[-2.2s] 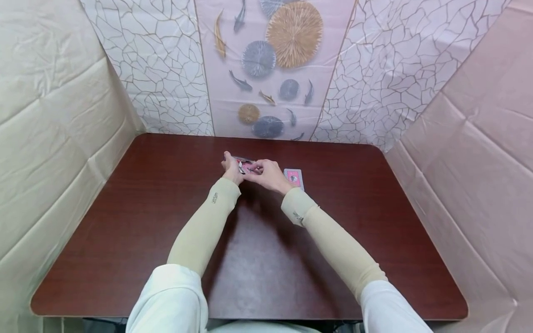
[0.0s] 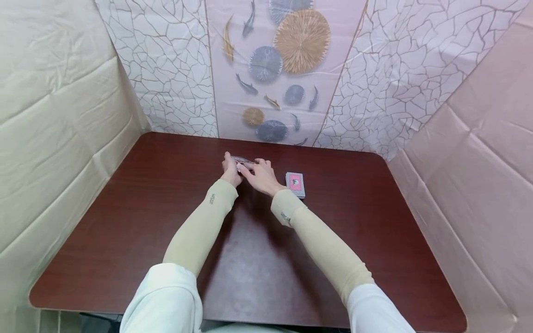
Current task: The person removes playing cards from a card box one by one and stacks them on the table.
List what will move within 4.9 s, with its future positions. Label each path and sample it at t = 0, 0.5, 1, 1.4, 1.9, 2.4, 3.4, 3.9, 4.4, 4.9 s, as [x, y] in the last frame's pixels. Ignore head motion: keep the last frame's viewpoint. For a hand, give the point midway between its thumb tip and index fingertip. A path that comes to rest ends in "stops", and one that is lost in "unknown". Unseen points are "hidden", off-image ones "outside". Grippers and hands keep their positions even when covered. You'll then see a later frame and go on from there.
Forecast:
playing card box: [241, 164] [244, 164] [238, 165] [232, 166] [228, 167] [235, 165] [242, 164] [244, 164] [249, 161] [246, 165]
pink-backed playing card: hidden hidden [244, 171] [240, 173] [260, 170] [296, 171] [292, 179] [296, 183] stops
left hand: [238, 155] [244, 154] [227, 156] [219, 159] [214, 160] [223, 157] [240, 154] [243, 155] [250, 152] [246, 156]
right hand: [247, 165] [248, 166] [247, 175] [248, 180] [265, 173] [298, 174] [294, 178] [257, 166] [252, 166] [249, 171]

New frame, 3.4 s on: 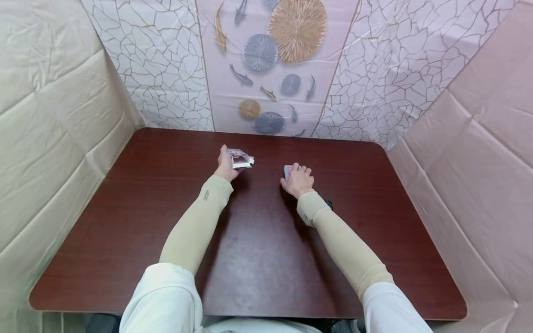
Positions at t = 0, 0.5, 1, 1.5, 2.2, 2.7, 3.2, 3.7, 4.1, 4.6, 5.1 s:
pink-backed playing card: hidden hidden hidden hidden [245, 169] [249, 173] [287, 163] [294, 169] [293, 172] stops
left hand: [237, 149] [240, 149] [247, 146] [243, 150] [227, 152] [223, 155] [237, 151] [240, 151] stops
right hand: [293, 172] [254, 160] [249, 160] [246, 166] [246, 170] [254, 176] [289, 164] [297, 170] [296, 172] [295, 173] [266, 158]

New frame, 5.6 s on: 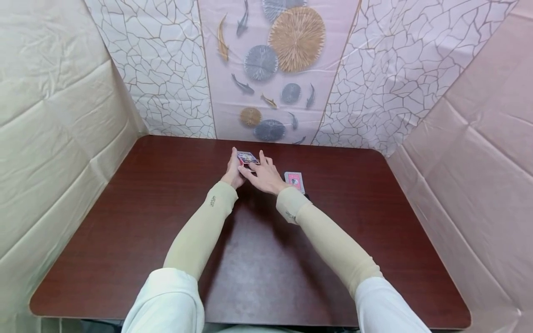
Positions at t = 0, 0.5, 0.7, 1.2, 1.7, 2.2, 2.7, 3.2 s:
playing card box: [247, 159] [245, 161] [243, 162] [242, 165] [239, 168] [243, 167] [244, 168] [255, 169]
pink-backed playing card: hidden hidden hidden [251, 175] [273, 174] [295, 176] [293, 179] [292, 179]
left hand: [247, 150] [244, 152] [242, 155] [233, 158] [230, 159] [241, 159] [243, 159] [259, 163]
right hand: [250, 166] [247, 170] [246, 173] [251, 178] [278, 175] [298, 177] stops

